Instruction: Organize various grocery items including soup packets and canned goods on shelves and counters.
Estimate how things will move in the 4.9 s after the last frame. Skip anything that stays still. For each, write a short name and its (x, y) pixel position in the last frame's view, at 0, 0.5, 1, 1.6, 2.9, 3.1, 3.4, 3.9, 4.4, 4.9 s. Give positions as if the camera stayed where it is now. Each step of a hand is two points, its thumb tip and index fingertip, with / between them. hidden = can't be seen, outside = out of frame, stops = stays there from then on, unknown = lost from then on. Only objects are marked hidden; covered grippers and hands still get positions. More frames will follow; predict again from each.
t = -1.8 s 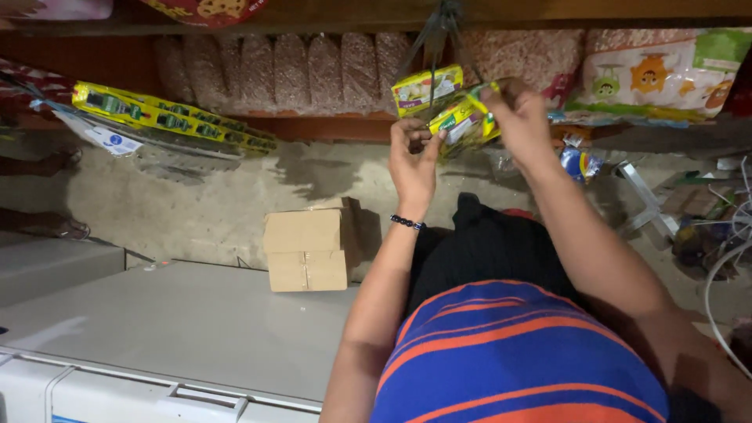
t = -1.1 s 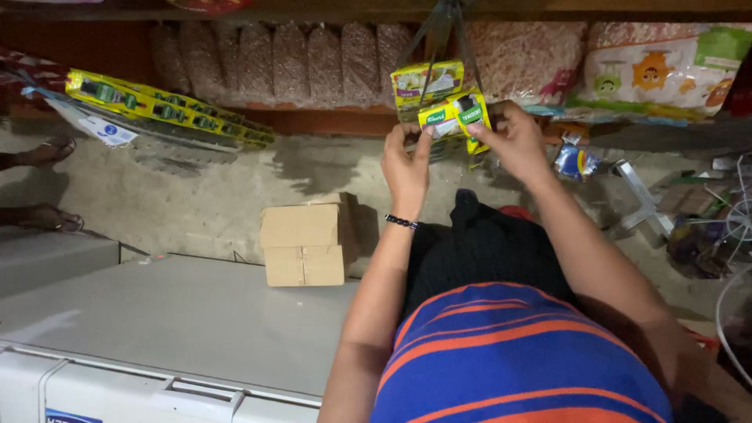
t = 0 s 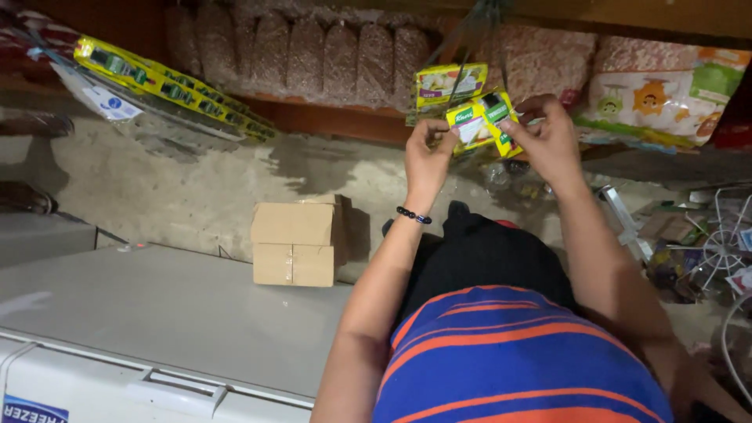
yellow Knorr cube strip: (483, 125) (473, 128) (463, 125) (454, 119) (477, 124) stops
purple UFC gravy pouch: hidden hidden hidden hidden (538, 89) (576, 79) (601, 62) (647, 80) outside outside
left hand: (455, 132)/(448, 130) (452, 128)/(441, 107) (450, 133)/(443, 104) (436, 129)/(434, 101) (467, 98)/(487, 64) (528, 106)/(526, 84) (562, 105)/(556, 95) (607, 110)/(587, 105) outside outside
right hand: (505, 126)/(516, 115) (478, 116)/(474, 108) (467, 116)/(460, 101) (462, 127)/(467, 103) (532, 85)/(543, 55) (556, 112)/(565, 94) (587, 117)/(589, 106) (618, 123)/(627, 113) outside outside

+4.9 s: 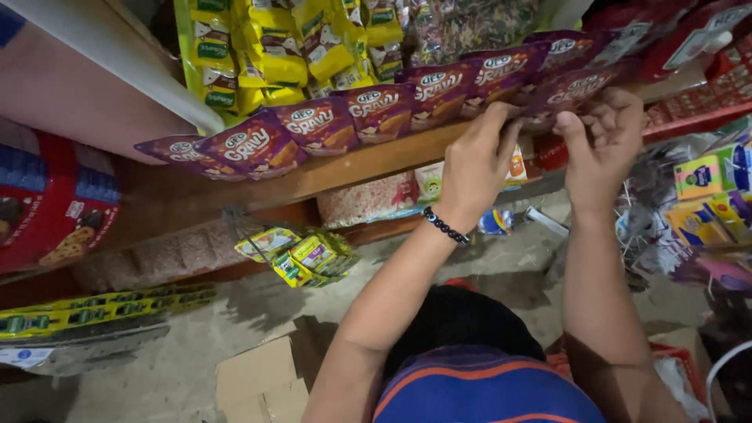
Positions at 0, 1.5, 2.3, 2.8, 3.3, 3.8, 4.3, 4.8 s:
purple UFC gravy pouch: (572, 93) (590, 64) stops
purple UFC gravy pouch: (250, 148) (250, 148) (250, 148) (263, 146) (278, 201) (454, 142) (510, 96) (516, 90)
left hand: (517, 125)/(511, 110) (492, 152)/(479, 142) (204, 185)/(167, 179) (236, 175)/(212, 166) (254, 224)/(235, 220) (415, 161)/(405, 143) (467, 133)/(456, 105) (473, 130)/(471, 119)
right hand: (565, 114)/(598, 102) (581, 118)/(620, 112) (307, 195)/(301, 177) (311, 179)/(314, 148) (308, 202)/(309, 178) (468, 156)/(492, 140) (515, 125)/(545, 116) (502, 128)/(525, 123)

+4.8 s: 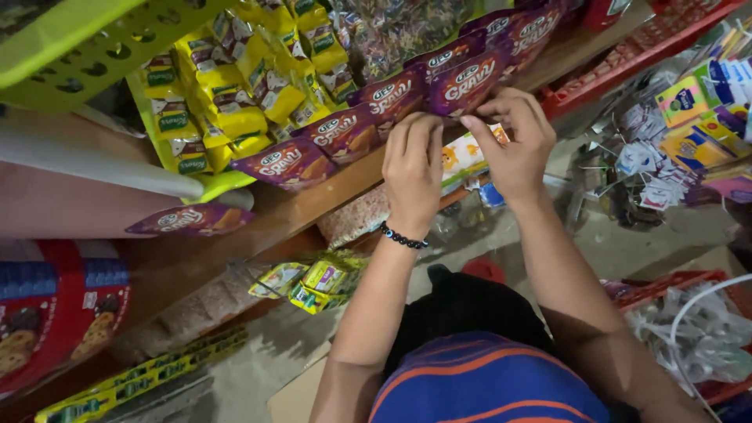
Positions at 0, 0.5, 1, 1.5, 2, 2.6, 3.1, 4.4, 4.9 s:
purple UFC gravy pouch: (468, 82) (475, 76) (477, 69) (484, 70) stops
purple UFC gravy pouch: (190, 220) (190, 220) (190, 220) (190, 220) (190, 220) (254, 235) (327, 185) (406, 118) (411, 105)
left hand: (438, 129)/(433, 120) (444, 123)/(438, 112) (449, 126)/(437, 115) (378, 228)/(362, 226) (218, 244)/(155, 245) (241, 253)/(222, 247) (317, 216)/(298, 207) (387, 152)/(375, 147) (395, 145)/(382, 137)
right hand: (468, 118)/(488, 108) (471, 112)/(493, 101) (471, 112)/(495, 98) (421, 177)/(436, 172) (257, 235)/(244, 208) (279, 229)/(275, 212) (357, 186)/(370, 168) (427, 162)/(434, 129) (429, 161)/(436, 128)

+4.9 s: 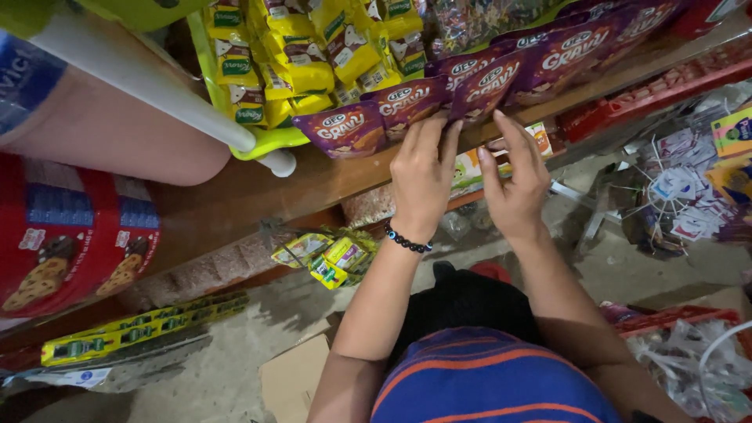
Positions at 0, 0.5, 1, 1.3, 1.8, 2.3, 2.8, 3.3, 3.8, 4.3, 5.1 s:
purple UFC gravy pouch: (343, 130) (343, 130) (344, 158) (363, 172) (400, 129) (416, 120) (420, 114) (417, 115) (416, 119) (410, 123) (410, 123)
left hand: (456, 127)/(445, 117) (357, 164)/(335, 163) (324, 181)/(314, 166) (340, 190)/(333, 176) (379, 159)/(368, 146) (394, 149)/(381, 136) (401, 143)/(387, 133) (402, 141)/(385, 132) (401, 146)/(373, 137) (485, 171)/(475, 162) (546, 172)/(539, 138)
right hand: (485, 151)/(502, 116) (453, 167)/(456, 147) (374, 176)/(379, 131) (394, 172)/(394, 154) (425, 166)/(438, 142) (432, 170)/(441, 144) (437, 170)/(446, 144) (454, 164)/(462, 138) (484, 152)/(494, 129) (633, 73)/(661, 59) (637, 55)/(639, 59)

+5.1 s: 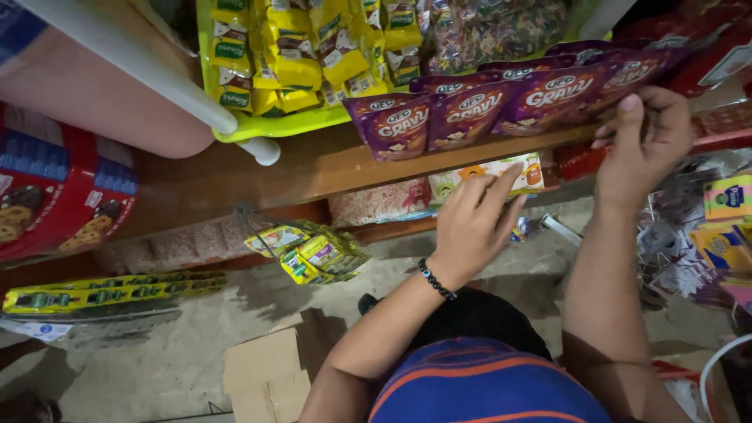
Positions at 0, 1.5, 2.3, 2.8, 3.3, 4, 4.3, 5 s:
purple UFC gravy pouch: (629, 78) (664, 69) (688, 67) (739, 47) stops
purple UFC gravy pouch: (552, 98) (552, 98) (552, 98) (555, 94) (587, 99) (640, 88) (640, 88) (642, 80)
left hand: (523, 200)/(519, 165) (616, 188)/(592, 106) (615, 181)/(578, 105) (539, 188)/(493, 131) (534, 165)/(513, 118) (572, 146)/(565, 99) (586, 142)/(574, 91) (597, 143)/(581, 85)
right hand: (631, 102)/(634, 106) (681, 90)/(692, 83) (660, 102)/(703, 90) (575, 119)/(592, 112) (594, 121)/(602, 118) (602, 120)/(657, 108) (604, 120)/(660, 107) (604, 117)/(663, 104)

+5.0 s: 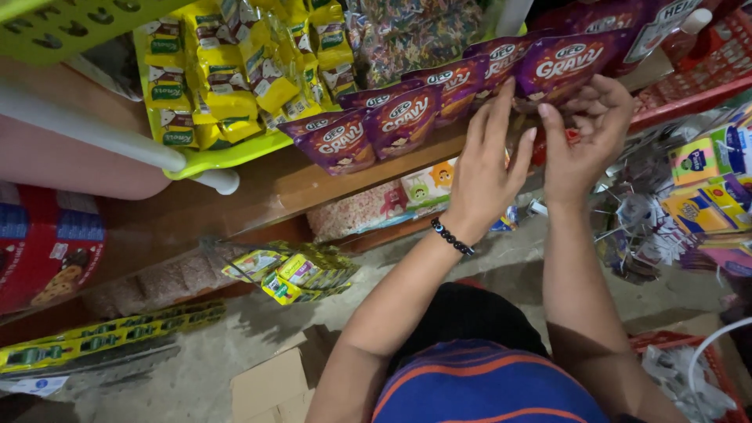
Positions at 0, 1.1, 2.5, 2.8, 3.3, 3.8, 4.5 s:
purple UFC gravy pouch: (566, 68) (578, 54) stops
purple UFC gravy pouch: (402, 121) (406, 116) (524, 99) (540, 86) (537, 80) (533, 81) (540, 82)
left hand: (532, 134)/(506, 81) (400, 182)/(367, 151) (506, 165)/(471, 113) (520, 155)/(486, 100) (520, 150)/(484, 94) (519, 154)/(482, 96) (390, 194)/(371, 181)
right hand: (545, 106)/(594, 87) (453, 123)/(459, 100) (510, 132)/(557, 108) (521, 127)/(571, 106) (521, 121)/(569, 101) (516, 122)/(564, 103) (496, 147)/(524, 138)

